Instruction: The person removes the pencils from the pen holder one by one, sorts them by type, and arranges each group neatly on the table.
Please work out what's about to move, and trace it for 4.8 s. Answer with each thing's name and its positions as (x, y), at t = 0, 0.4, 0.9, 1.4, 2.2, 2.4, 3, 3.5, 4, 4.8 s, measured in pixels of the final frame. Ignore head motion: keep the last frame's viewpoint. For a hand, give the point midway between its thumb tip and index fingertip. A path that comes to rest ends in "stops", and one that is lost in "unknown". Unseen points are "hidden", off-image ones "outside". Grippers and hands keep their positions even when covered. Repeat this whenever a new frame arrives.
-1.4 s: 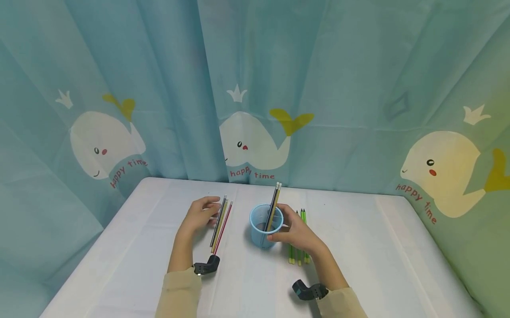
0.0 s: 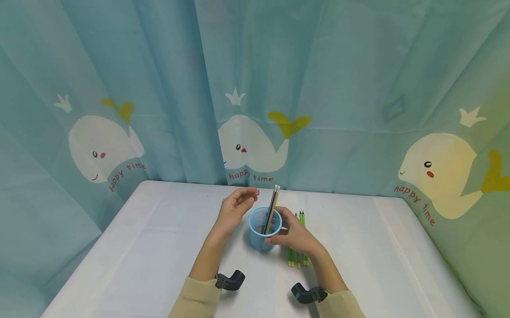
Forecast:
dark blue striped pencil: (270, 210) (270, 210) (260, 210) (255, 211) (249, 207) (247, 204) (243, 202) (238, 197) (231, 196) (228, 200)
yellow pencil: (273, 211) (273, 211) (263, 211) (258, 211) (262, 210) stops
left hand: (255, 196) (271, 211) (263, 207) (255, 205) (246, 197) (243, 196) (239, 193) (234, 190) (231, 188) (220, 179)

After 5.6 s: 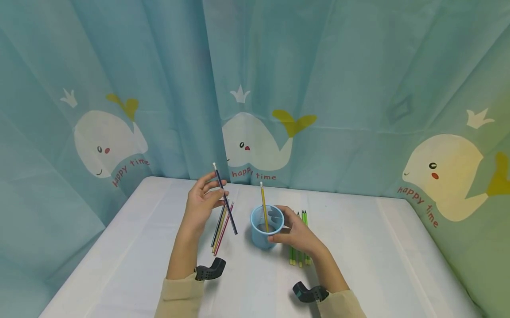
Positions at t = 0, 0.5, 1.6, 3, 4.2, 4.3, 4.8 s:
dark blue striped pencil: (226, 200) (222, 204) (214, 213) (217, 223) stops
left hand: (219, 181) (219, 186) (214, 194) (216, 202) (245, 193) (247, 193) (254, 196)

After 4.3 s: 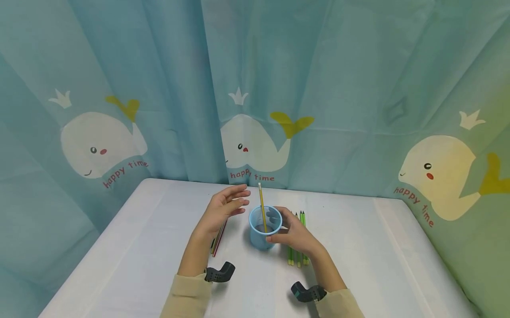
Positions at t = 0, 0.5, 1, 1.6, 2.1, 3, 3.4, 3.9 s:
yellow pencil: (263, 208) (263, 208) (263, 209) (257, 203) (253, 198) (233, 194) (234, 199) (220, 204)
left hand: (245, 194) (252, 197) (265, 205) (259, 198) (254, 192) (237, 184) (231, 182) (222, 191)

